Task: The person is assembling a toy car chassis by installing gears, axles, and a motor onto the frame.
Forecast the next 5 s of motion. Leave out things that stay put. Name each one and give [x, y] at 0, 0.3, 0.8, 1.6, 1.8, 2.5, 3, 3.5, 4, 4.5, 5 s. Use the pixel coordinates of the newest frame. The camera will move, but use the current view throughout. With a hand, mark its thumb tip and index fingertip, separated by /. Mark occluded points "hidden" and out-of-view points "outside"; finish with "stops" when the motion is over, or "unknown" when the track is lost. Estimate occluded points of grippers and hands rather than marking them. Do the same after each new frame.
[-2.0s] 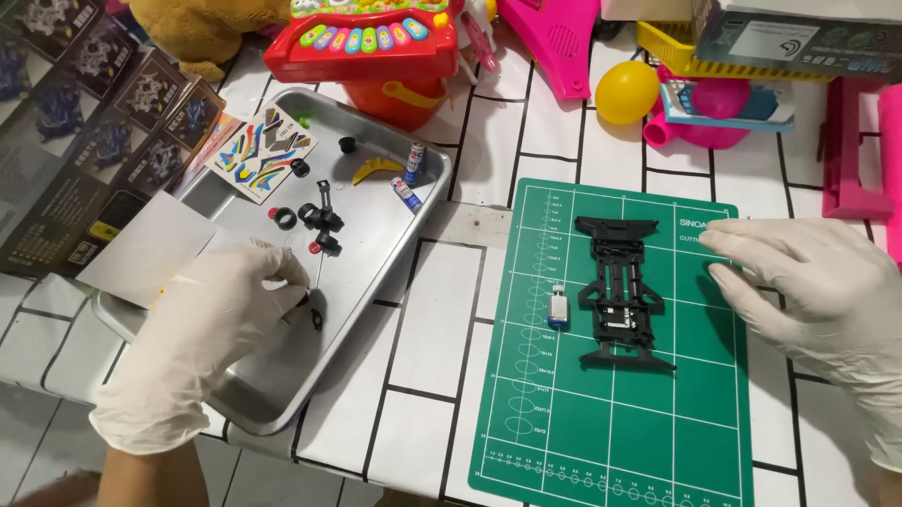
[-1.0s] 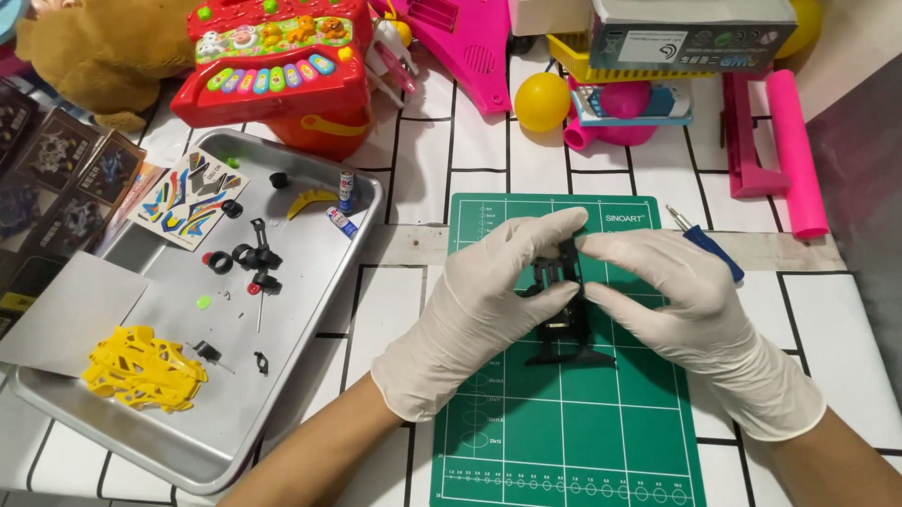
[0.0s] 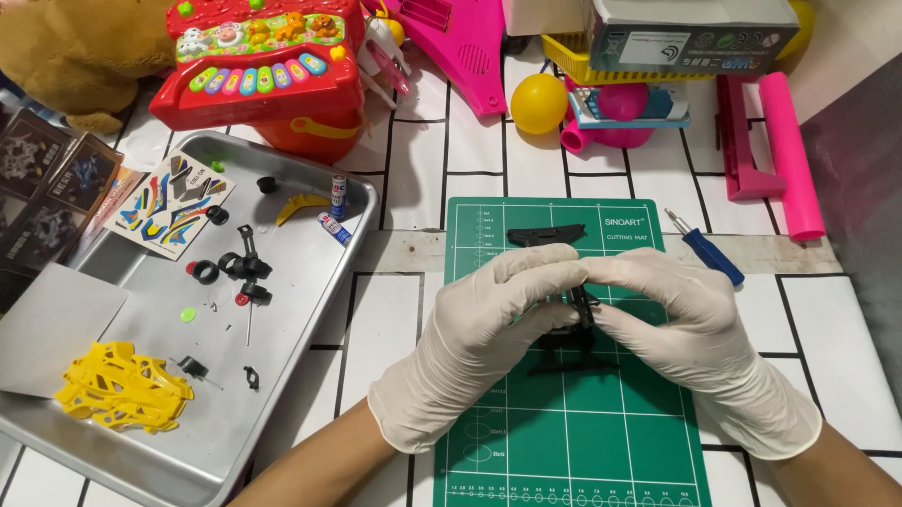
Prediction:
small black plastic gear cover: [575, 299] [577, 301] [576, 302] [574, 277] [563, 265] [554, 248] stops
left hand: [573, 307]/[579, 270] [590, 337]/[576, 261] [597, 333]/[581, 259] [563, 284]/[581, 252] [552, 266]/[569, 252] [527, 286]/[541, 227] [549, 306]/[536, 233] [555, 308]/[535, 234] [541, 292]/[540, 237] [542, 295]/[540, 237] [532, 253]/[537, 230]
right hand: [588, 305]/[585, 267] [596, 300]/[591, 270] [599, 292]/[593, 272] [581, 286]/[589, 276] [574, 284]/[580, 267] [574, 249]/[566, 246] [573, 250]/[567, 248] [574, 258]/[567, 248] [574, 258]/[567, 250] [574, 260]/[567, 251] [582, 262]/[577, 250]

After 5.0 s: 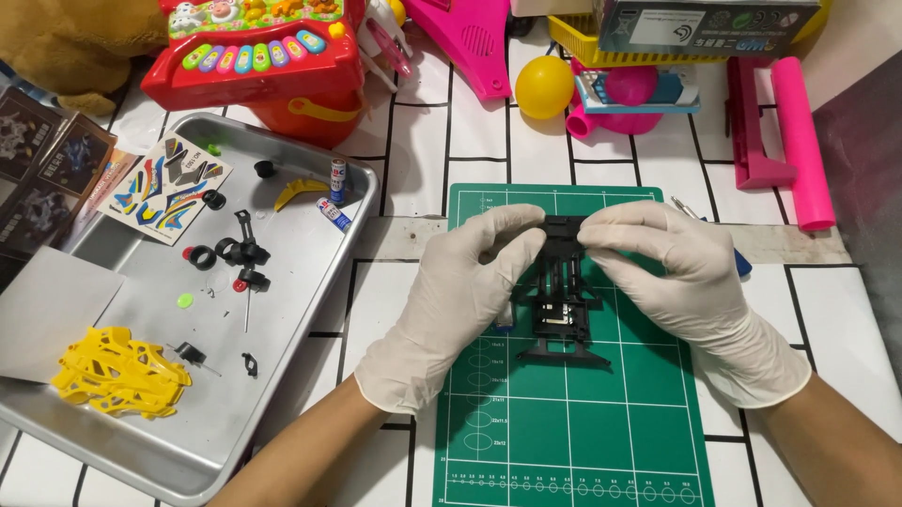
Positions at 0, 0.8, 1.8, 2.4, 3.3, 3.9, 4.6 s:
left hand: [538, 239]/[543, 216] [557, 265]/[570, 235] [533, 267]/[543, 217] [538, 275]/[544, 226] [535, 274]/[542, 227] [534, 274]/[540, 229] [538, 276]/[542, 218]
right hand: [588, 249]/[583, 237] [562, 285]/[564, 254] [586, 241]/[578, 234] [581, 245]/[574, 237] [586, 243]/[573, 237] [613, 249]/[573, 237] [604, 255]/[574, 239]

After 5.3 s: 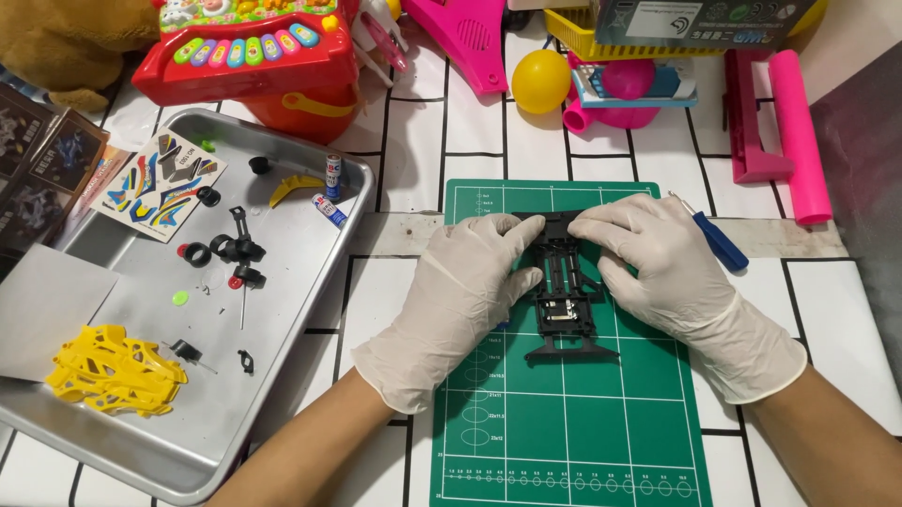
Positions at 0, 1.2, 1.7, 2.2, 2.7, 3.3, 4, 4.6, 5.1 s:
left hand: [533, 273]/[538, 218] [531, 274]/[538, 219] [533, 274]/[533, 226] [523, 255]/[531, 231] [532, 279]/[501, 281] [501, 293]/[497, 278] [495, 243]/[490, 229] [313, 230]/[336, 210] [166, 286]/[221, 234]

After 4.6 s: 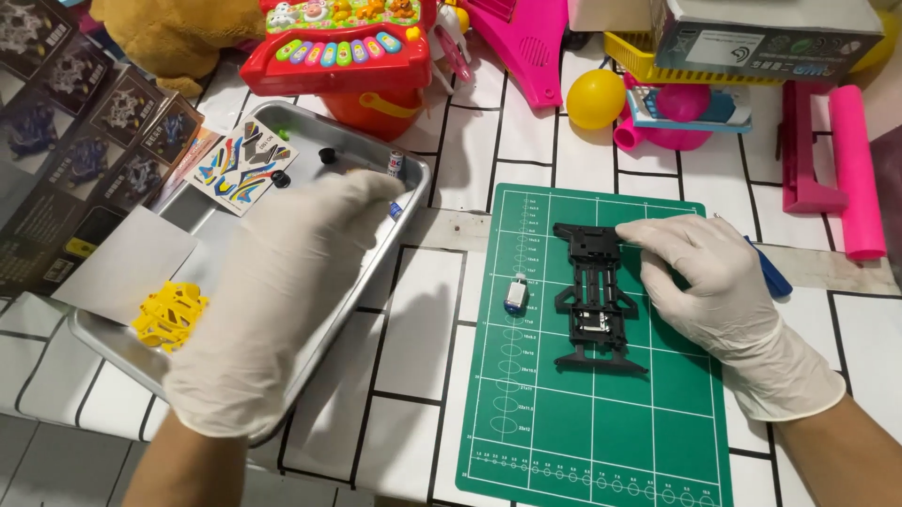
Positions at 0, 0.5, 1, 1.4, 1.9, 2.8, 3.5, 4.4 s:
thin metal axle: [303, 280] [303, 280] [304, 277] [305, 274] [313, 267] [583, 249] [621, 248] [623, 244]
black toy wheel: [317, 233] [317, 233] [317, 233] [317, 233] [317, 233] [317, 233] hidden [555, 241]
left hand: [384, 212]/[405, 196] [243, 252]/[291, 212] [303, 289]/[304, 288] [284, 289]/[295, 300] [289, 268]/[272, 294] [555, 281]/[562, 252] [401, 198]/[400, 212] [548, 260]/[579, 230]
right hand: [655, 247]/[624, 233] [653, 251]/[623, 235] [656, 250]/[625, 236] [658, 251]/[627, 234] [658, 252]/[625, 237] [626, 273]/[622, 247] [665, 235]/[643, 234] [644, 250]/[634, 238]

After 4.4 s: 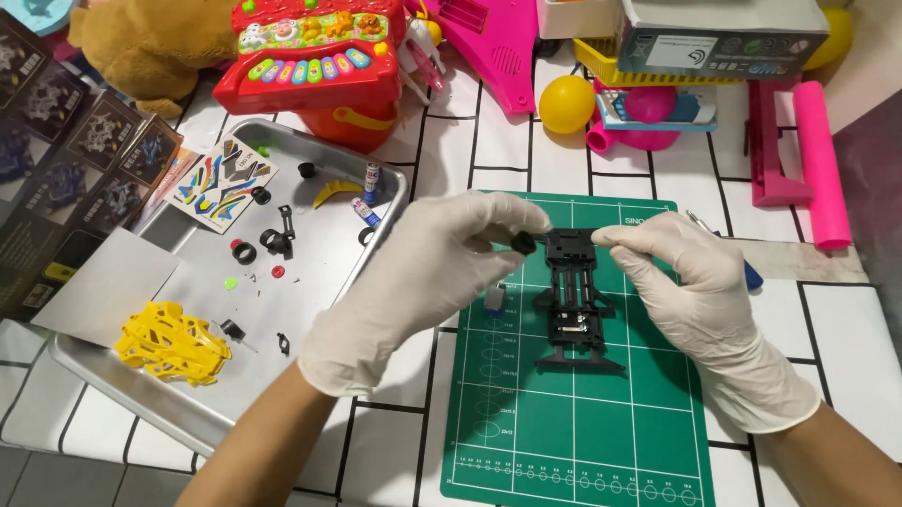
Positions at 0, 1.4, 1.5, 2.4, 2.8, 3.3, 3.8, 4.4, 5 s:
thin metal axle: [592, 244] [579, 259] [579, 261] [579, 271] [577, 275] hidden hidden hidden hidden
black toy wheel: [523, 244] [566, 258] [565, 259] [567, 271] [568, 273] [566, 278] [565, 274] [568, 289] [575, 264]
left hand: [518, 263]/[545, 232] [565, 275]/[576, 243] [564, 273]/[576, 246] [562, 292]/[578, 254] [565, 284]/[581, 256] [568, 266]/[584, 268] [566, 278]/[571, 266] [589, 272]/[596, 272] [491, 208]/[444, 166]
right hand: [612, 249]/[602, 238] [589, 272]/[586, 259] [589, 278]/[583, 266] [589, 284]/[576, 271] [602, 271]/[593, 271] [589, 279]/[565, 294] [593, 275]/[565, 268] [594, 290]/[572, 291] [588, 279]/[577, 275]

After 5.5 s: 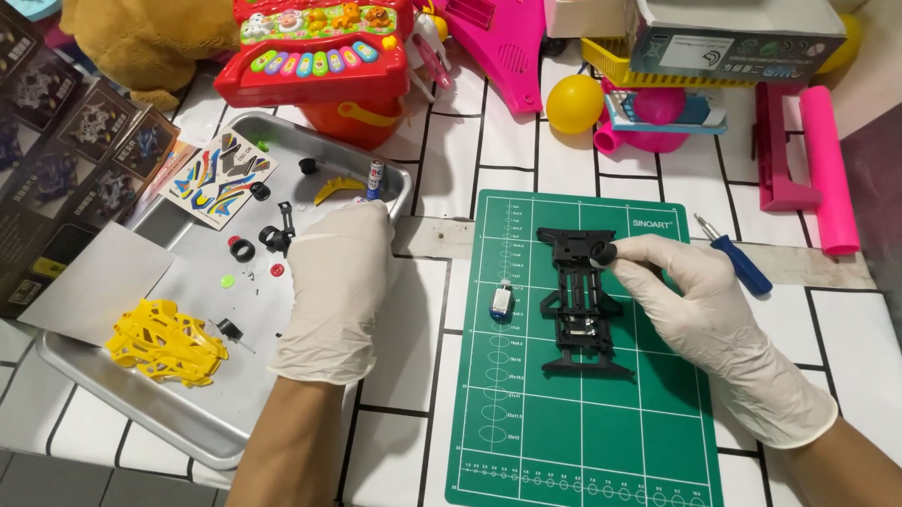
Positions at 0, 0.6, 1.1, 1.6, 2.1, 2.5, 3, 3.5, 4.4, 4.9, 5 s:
black toy wheel: [602, 253] [599, 271] [601, 267] [595, 276] [592, 280] stops
black rubber tire: hidden hidden [578, 262] [583, 273] [584, 278] [584, 280] stops
left hand: [354, 246]/[371, 247] [408, 216]/[402, 196] [574, 294]/[582, 243] [588, 290]/[590, 241] [587, 295]/[587, 246] [582, 300]/[585, 263] stops
right hand: [616, 267]/[604, 254] [606, 283]/[596, 270] [606, 277]/[607, 265] [603, 272]/[591, 278] [602, 275]/[590, 284] [598, 291]/[599, 284] [596, 293]/[598, 286] [597, 298]/[596, 287] [597, 289]/[597, 285] [598, 294]/[598, 287] [597, 296]/[597, 289]

